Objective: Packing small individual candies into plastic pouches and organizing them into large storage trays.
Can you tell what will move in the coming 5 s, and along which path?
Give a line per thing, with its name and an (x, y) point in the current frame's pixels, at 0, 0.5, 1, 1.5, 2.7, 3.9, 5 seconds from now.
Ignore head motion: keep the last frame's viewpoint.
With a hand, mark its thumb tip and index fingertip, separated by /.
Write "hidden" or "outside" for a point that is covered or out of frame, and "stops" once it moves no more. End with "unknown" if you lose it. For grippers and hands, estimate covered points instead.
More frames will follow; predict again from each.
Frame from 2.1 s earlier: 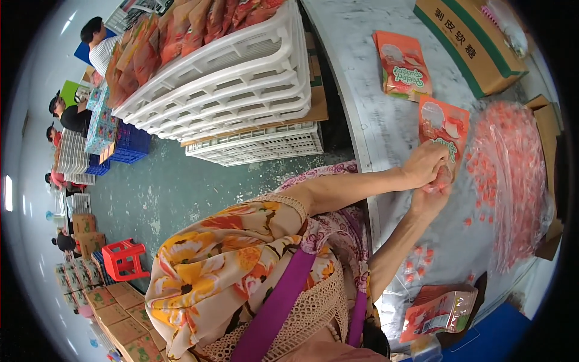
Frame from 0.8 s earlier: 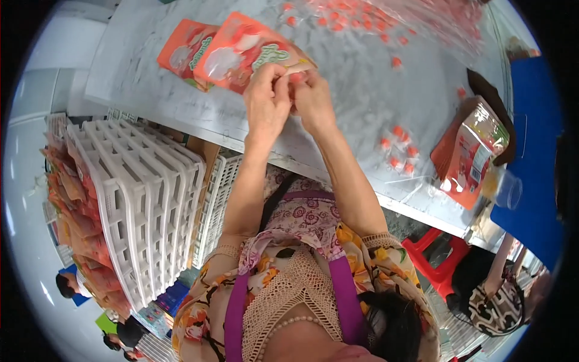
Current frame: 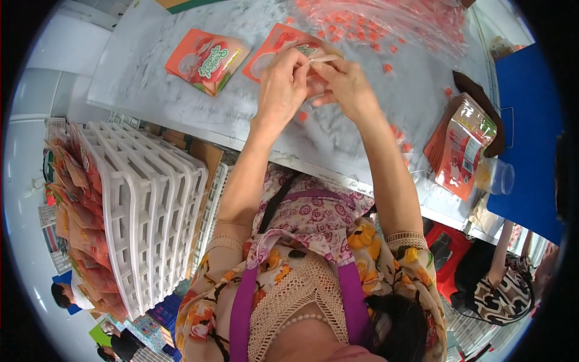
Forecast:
red candy pouch: (285, 54) (259, 80) (279, 52) (274, 74) (306, 77) (341, 89) (334, 94)
handful of wrapped red candies: (402, 145) (402, 145) (402, 145) (402, 145) (304, 81) hidden hidden
single wrapped red candy: (303, 116) (303, 116) (303, 116) (303, 116) (350, 91) (348, 63) hidden
left hand: (301, 67)/(299, 65) (288, 55)/(287, 53) (266, 49)/(266, 47) (253, 50)/(254, 49) (296, 61)/(294, 56) (331, 67)/(337, 55) (295, 66)/(297, 56)
right hand: (317, 66)/(312, 66) (317, 68)/(307, 47) (320, 101)/(315, 86) (396, 149)/(401, 132) (353, 96)/(354, 91) (360, 68)/(359, 60) (356, 101)/(356, 98)

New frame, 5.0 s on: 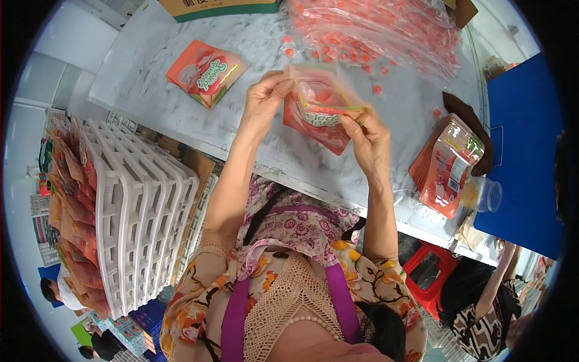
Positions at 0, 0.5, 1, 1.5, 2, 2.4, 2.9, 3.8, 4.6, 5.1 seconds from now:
red candy pouch: (321, 110) (304, 106) (297, 131) (252, 144) (208, 225) (153, 272) (151, 258) (118, 181) (155, 196) (153, 118)
left hand: (286, 82)/(289, 73) (280, 92)/(287, 92) (282, 117)/(278, 111) (248, 112)/(244, 105) (216, 173)/(209, 165) (160, 228)/(155, 223) (152, 278)/(135, 261) (105, 275)/(108, 277) (114, 288)/(111, 285) (126, 285)/(121, 281)
right hand: (341, 117)/(341, 115) (326, 109)/(332, 111) (340, 116)/(338, 110) (313, 95)/(315, 88) (227, 163)/(225, 143) (169, 213)/(160, 197) (166, 223)/(163, 211) (119, 125)/(118, 111) (161, 139)/(155, 134) (164, 78)/(159, 74)

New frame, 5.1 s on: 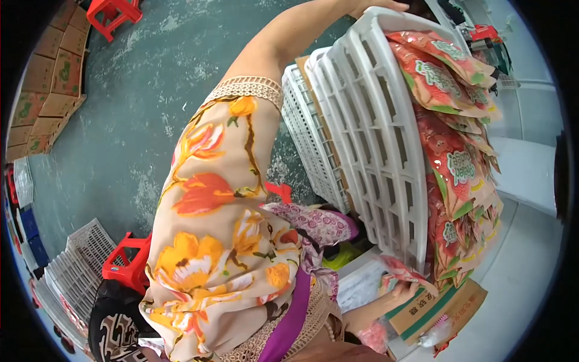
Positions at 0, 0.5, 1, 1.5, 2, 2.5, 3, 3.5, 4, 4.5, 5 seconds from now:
red candy pouch: (409, 274) (410, 262) (373, 300) (393, 319) (502, 276) (507, 79) (478, 61) (468, 68) (467, 92) (475, 215) (474, 213)
stack of white trays with filled pouches: (394, 149) (394, 149) (394, 149) (394, 149) (394, 149) (394, 149) (394, 149) (414, 170) (371, 170) (352, 165) (360, 165)
left hand: (363, 25)/(371, 20) (338, 26)/(340, 22) (336, 60)/(331, 55) (335, 139)/(337, 135) (348, 41)/(352, 32) (469, 37)/(462, 29) (438, 16)/(436, 15) (382, 66)/(372, 68) (379, 65)/(374, 80) (428, 123)/(418, 130) (438, 113)/(429, 120)
right hand: (414, 284)/(420, 278) (422, 281)/(427, 274) (385, 310)/(388, 305) (397, 329)/(400, 322) (505, 308)/(510, 298) (513, 101)/(509, 98) (516, 249)/(515, 241) (510, 262)/(514, 253) (431, 313)/(435, 306) (333, 351)/(336, 347) (323, 345)/(324, 340)

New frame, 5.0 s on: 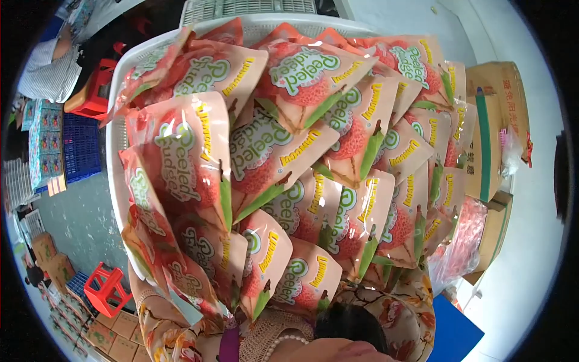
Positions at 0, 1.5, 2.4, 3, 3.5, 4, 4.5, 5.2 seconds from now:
stack of white trays with filled pouches: (285, 163) (273, 160) (293, 207) (344, 275) (393, 277) stops
handful of wrapped red candies: hidden hidden hidden hidden hidden (433, 258) (413, 269) (401, 296)
left hand: (234, 70)/(247, 72) (118, 104)/(127, 96) (153, 147)/(159, 136) (129, 222)/(135, 202) (161, 217)/(139, 205) (322, 230)/(321, 225) (405, 240)/(414, 237) (395, 266)/(402, 266)
right hand: (395, 315)/(397, 306) (388, 305)/(388, 302) (378, 211)/(369, 205) (396, 242)/(391, 233) (388, 254)/(387, 250) (431, 252)/(433, 251) (418, 258)/(418, 251) (386, 288)/(396, 287)

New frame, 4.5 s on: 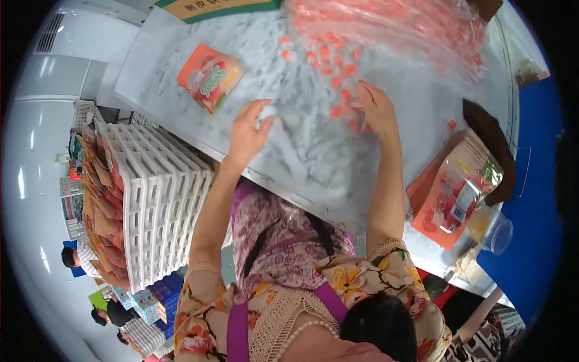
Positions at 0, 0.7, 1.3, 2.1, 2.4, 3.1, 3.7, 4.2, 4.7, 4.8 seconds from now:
handful of wrapped red candies: (351, 113) (362, 177) (338, 186) stops
handful of wrapped red candies: (339, 74) (339, 74) (339, 74) (349, 122) (344, 122) (340, 127) (340, 127) (335, 134) (337, 157) (337, 157)
left hand: (267, 117)/(265, 100) (322, 146)/(331, 132) (309, 167)/(315, 147) (326, 97)/(334, 83) (325, 88)/(332, 79) (328, 88)/(338, 81) (331, 89)/(336, 81) (325, 137)/(328, 121) (326, 73)/(326, 53) (324, 82)/(326, 60)
right hand: (362, 89)/(360, 84) (366, 182)/(380, 165) (400, 170)/(401, 151) (357, 139)/(367, 114) (358, 146)/(360, 122) (375, 133)/(368, 121) (376, 132)/(369, 120) (346, 147)/(353, 123) (351, 82)/(346, 62) (349, 81)/(341, 67)

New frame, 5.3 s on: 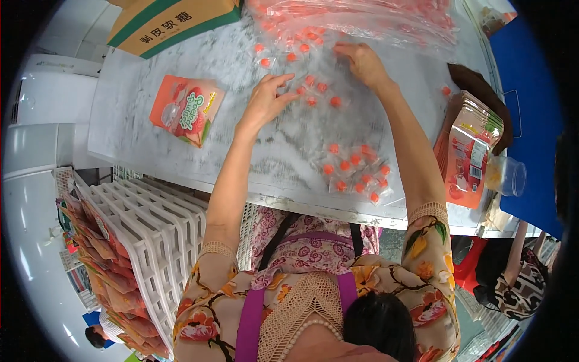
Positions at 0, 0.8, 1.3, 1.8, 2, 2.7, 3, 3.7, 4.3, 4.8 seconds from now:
red candy pouch: (186, 110) (186, 110) (176, 111) (210, 135) (211, 136) (217, 137) (225, 131) (236, 125) (257, 138) (262, 138)
handful of wrapped red candies: (349, 158) (349, 158) (349, 158) (349, 158) (349, 158) (344, 154) (339, 158) (313, 155) (307, 121) (305, 126)
small bunch of wrapped red candies: (314, 91) (314, 136) (314, 136) (314, 136) (314, 136) hidden hidden hidden hidden hidden
left hand: (295, 99)/(291, 74) (219, 125)/(204, 108) (204, 127)/(196, 118) (237, 152)/(229, 153) (235, 150)/(231, 145) (203, 136)/(207, 123) (222, 134)/(222, 120) (248, 140)/(247, 124) (289, 120)/(296, 109) (295, 110)/(304, 104)
right hand: (352, 59)/(335, 48) (380, 139)/(371, 119) (311, 176)/(301, 166) (256, 160)/(245, 152) (250, 166)/(243, 159) (291, 180)/(294, 140) (296, 186)/(301, 145) (303, 163)/(309, 154) (326, 94)/(324, 99) (315, 119)/(312, 106)

